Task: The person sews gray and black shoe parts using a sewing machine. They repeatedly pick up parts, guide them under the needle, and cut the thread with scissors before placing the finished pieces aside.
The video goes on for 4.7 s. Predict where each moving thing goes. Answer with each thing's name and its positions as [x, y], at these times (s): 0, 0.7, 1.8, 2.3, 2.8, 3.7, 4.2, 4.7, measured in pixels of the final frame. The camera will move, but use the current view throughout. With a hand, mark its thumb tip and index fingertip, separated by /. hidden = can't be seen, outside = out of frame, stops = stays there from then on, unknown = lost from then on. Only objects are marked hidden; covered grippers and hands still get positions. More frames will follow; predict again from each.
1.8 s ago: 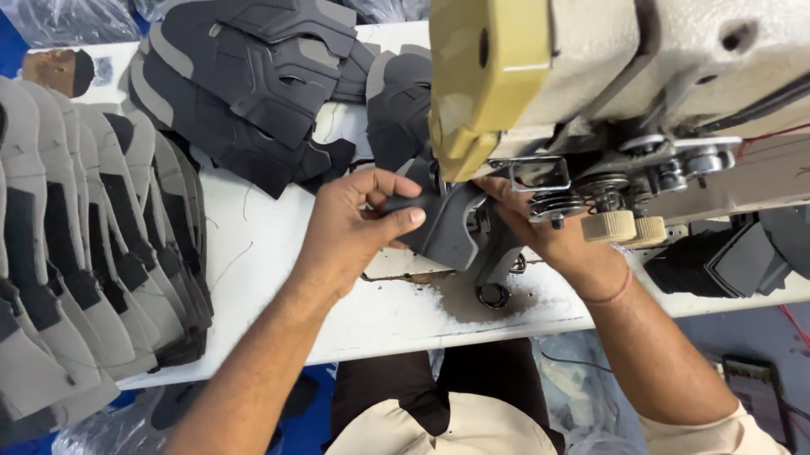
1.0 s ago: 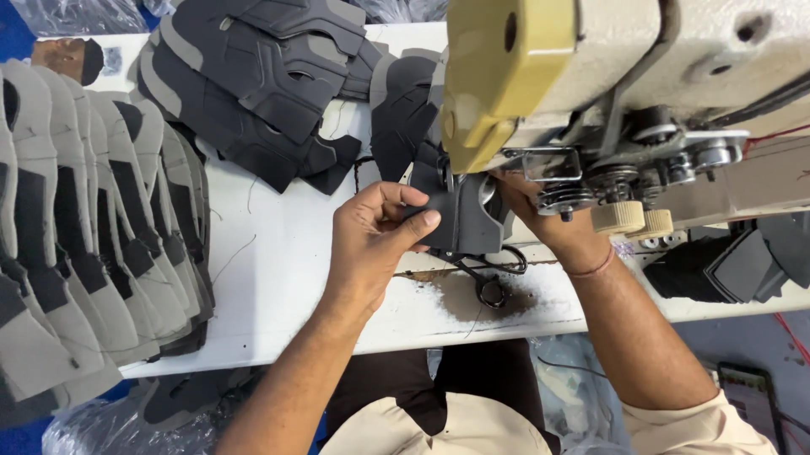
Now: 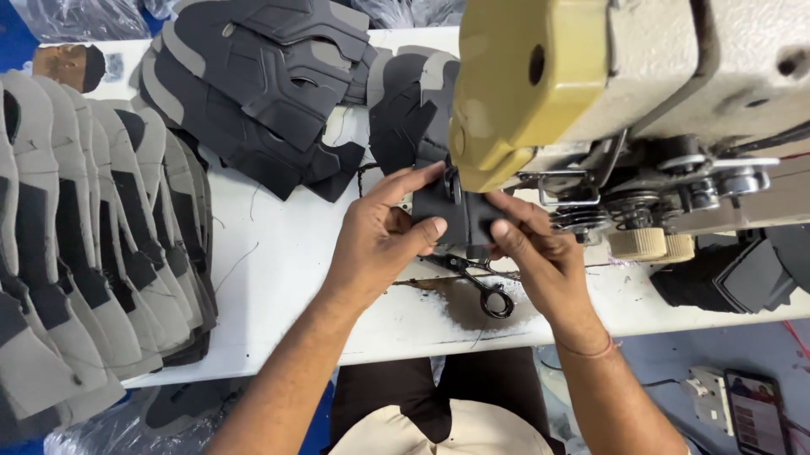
black scissors: [466, 273] [466, 273] [444, 308] [388, 211] [384, 225] [421, 272] [460, 251] [461, 267]
gray and black shoe upper: [402, 111] [402, 111] [316, 38] [283, 67] [278, 62] [262, 81] stops
gray and black shoe upper: [451, 202] [439, 174] [424, 148] stops
left hand: [443, 225]/[438, 169] [440, 208]/[432, 142] [352, 90]/[325, 14] [345, 117]/[304, 51] [335, 138]/[295, 79] [271, 205]/[237, 182] outside outside
right hand: [500, 228]/[494, 198] [493, 220]/[493, 196] [475, 356]/[465, 331] [367, 252]/[367, 256] [365, 265]/[369, 270] [434, 305]/[452, 291] [502, 267]/[506, 249] [506, 284]/[508, 266]

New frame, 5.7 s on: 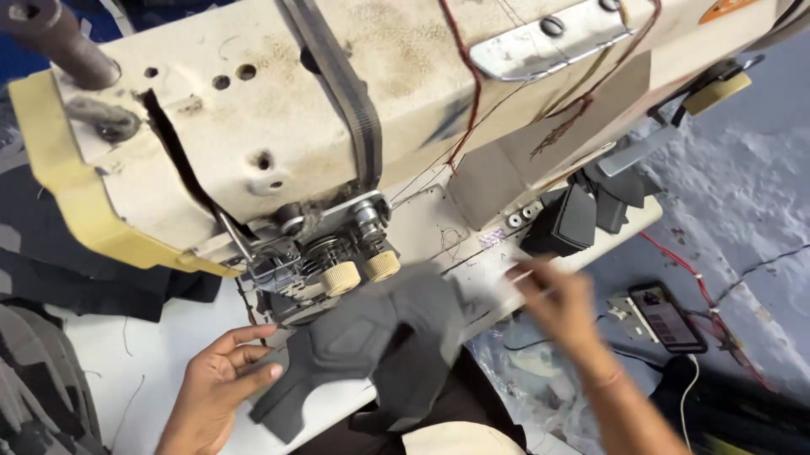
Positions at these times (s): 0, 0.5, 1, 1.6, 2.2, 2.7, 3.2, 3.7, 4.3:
gray and black shoe upper: [373, 348] [402, 339] [400, 339] [400, 337] [394, 364] [404, 367] [401, 360] [399, 368] [420, 349]
small dark fabric patch: hidden hidden hidden [296, 383] [306, 406] [324, 403] [321, 394] [325, 384] [365, 367]
left hand: [277, 371]/[274, 334] [286, 383]/[284, 341] [274, 394]/[280, 356] [245, 400]/[279, 365] [299, 418]/[298, 379] [308, 415]/[309, 383] [309, 410]/[304, 373] [285, 444]/[277, 361] outside/[304, 349]
right hand: [518, 281]/[515, 262] [581, 216]/[584, 208] [541, 268]/[539, 250] [317, 362]/[308, 342] [326, 388]/[318, 344] [342, 384]/[349, 366] [338, 373]/[348, 361] [344, 362]/[355, 356] [381, 332]/[384, 335]

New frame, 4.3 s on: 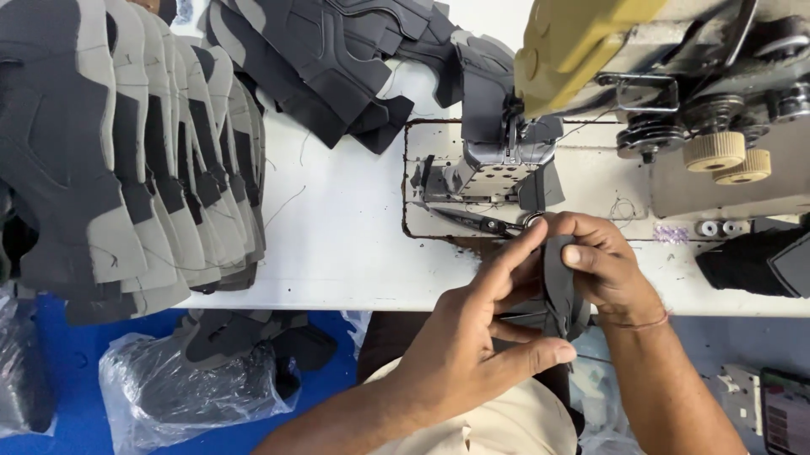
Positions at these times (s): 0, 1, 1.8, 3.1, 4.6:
gray and black shoe upper: [557, 293] [564, 316] [544, 322] [534, 207] [511, 184]
small dark fabric patch: [557, 272] [514, 311] [496, 314] [478, 168] [474, 154]
left hand: [566, 354]/[535, 220] [499, 321]/[513, 287] [490, 324]/[514, 304] [481, 186]/[497, 157] [487, 156]/[489, 137]
right hand: [569, 252]/[557, 258] [553, 312]/[564, 298] [530, 302]/[541, 290] [549, 162]/[571, 98] [560, 179]/[549, 129]

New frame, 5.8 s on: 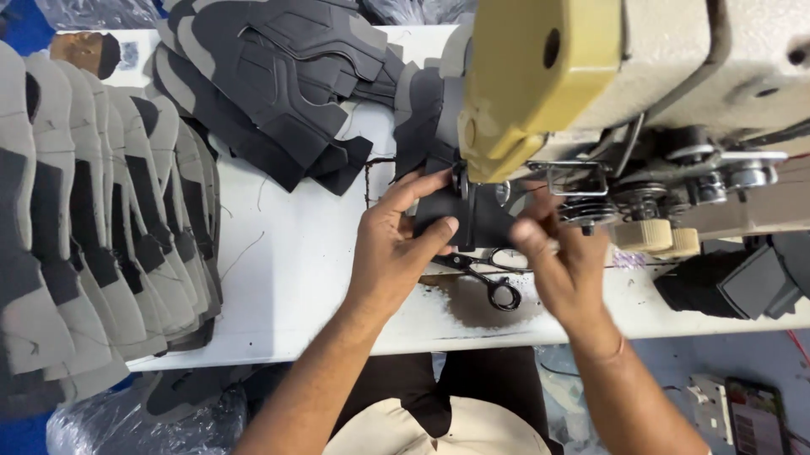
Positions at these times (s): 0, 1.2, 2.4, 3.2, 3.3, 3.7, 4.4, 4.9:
black scissors: [468, 267] [468, 267] [455, 289] [411, 203] [408, 223] [438, 275] [446, 265] [442, 264]
gray and black shoe upper: [418, 111] [418, 111] [395, 97] [396, 93] [398, 61] [278, 74] stops
gray and black shoe upper: [466, 209] [458, 183] [432, 136] stops
gray and black shoe upper: [20, 240] [20, 240] [20, 240] [20, 240] [20, 240] [20, 240] outside outside
small dark fabric patch: [443, 212] [440, 194] hidden hidden hidden hidden hidden hidden
left hand: [455, 222]/[451, 176] [453, 217]/[446, 148] [385, 144]/[383, 127] [371, 103]/[364, 96] [362, 68]/[358, 62] [240, 142]/[245, 117] outside outside
right hand: [525, 215]/[531, 209] [502, 224]/[504, 201] [450, 339]/[462, 324] [390, 260]/[409, 259] [391, 287]/[405, 270] [461, 325]/[464, 300] [485, 294]/[484, 263] [502, 294]/[506, 270]

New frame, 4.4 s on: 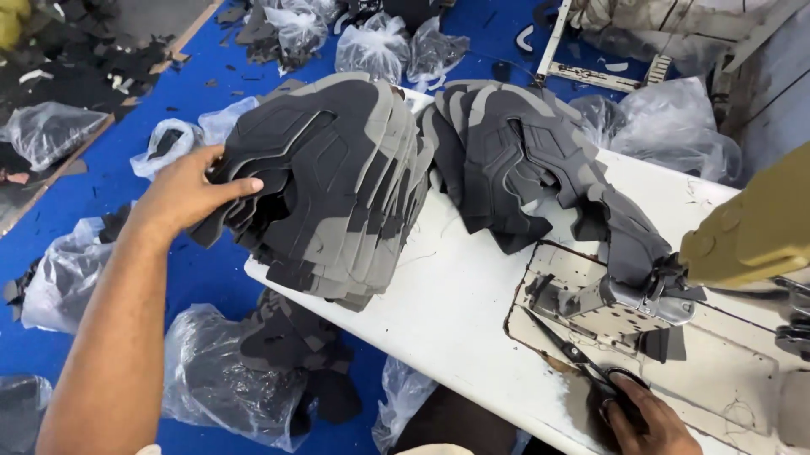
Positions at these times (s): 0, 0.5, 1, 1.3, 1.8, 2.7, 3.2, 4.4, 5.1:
gray and black shoe upper: [304, 164] [290, 142] [519, 413] [553, 428] [573, 428] [547, 438] [539, 397] [581, 425] [573, 438]
small dark fabric patch: hidden hidden hidden hidden hidden hidden outside [544, 371] [556, 399]
left hand: [254, 189]/[219, 150] [233, 172]/[196, 126] [473, 440]/[493, 377] [529, 378]/[539, 346] [559, 387]/[559, 353] [555, 390]/[558, 357] [518, 317]/[530, 309] [527, 343]/[548, 346] [533, 391]/[543, 368]
right hand: [609, 407]/[621, 376] [630, 415]/[644, 393] [661, 451]/[676, 379] outside/[678, 449] outside/[738, 440] [637, 413]/[633, 410] outside [570, 384]/[583, 365] [591, 407]/[603, 397]

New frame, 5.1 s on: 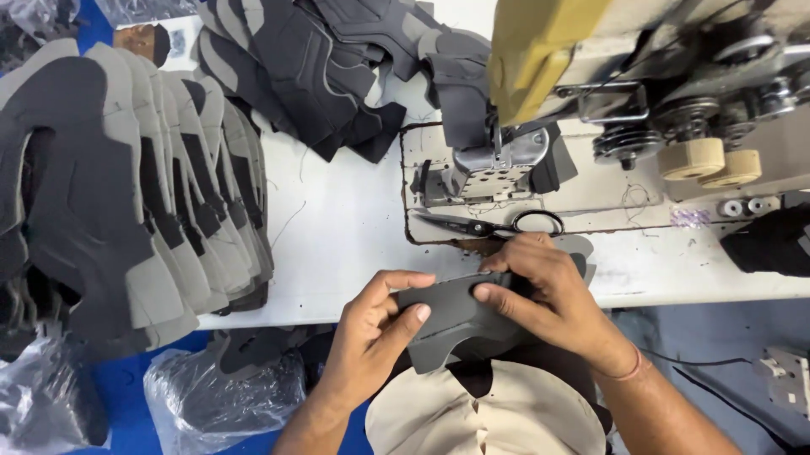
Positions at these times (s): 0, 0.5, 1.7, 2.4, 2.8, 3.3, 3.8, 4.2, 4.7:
gray and black shoe upper: [500, 310] [495, 312] [520, 199] [501, 201] [502, 193] [508, 186] [506, 176] [507, 165] [496, 156]
small dark fabric patch: [449, 306] [448, 304] [467, 178] [461, 172] [459, 160] [465, 167] [475, 177] [475, 168] [476, 162]
left hand: [425, 311]/[428, 281] [427, 302]/[433, 278] [466, 192]/[486, 161] [469, 179]/[475, 152] [470, 168]/[474, 138] [474, 175]/[473, 147] [487, 183]/[478, 154] [491, 173]/[477, 149] [486, 182]/[474, 113]
right hand: [482, 296]/[492, 277] [483, 291]/[490, 282] [546, 140]/[563, 86] [526, 221]/[525, 171] [543, 199]/[531, 155] [552, 157]/[532, 123] [561, 140]/[542, 122] [559, 131]/[555, 129] [528, 198]/[533, 157]

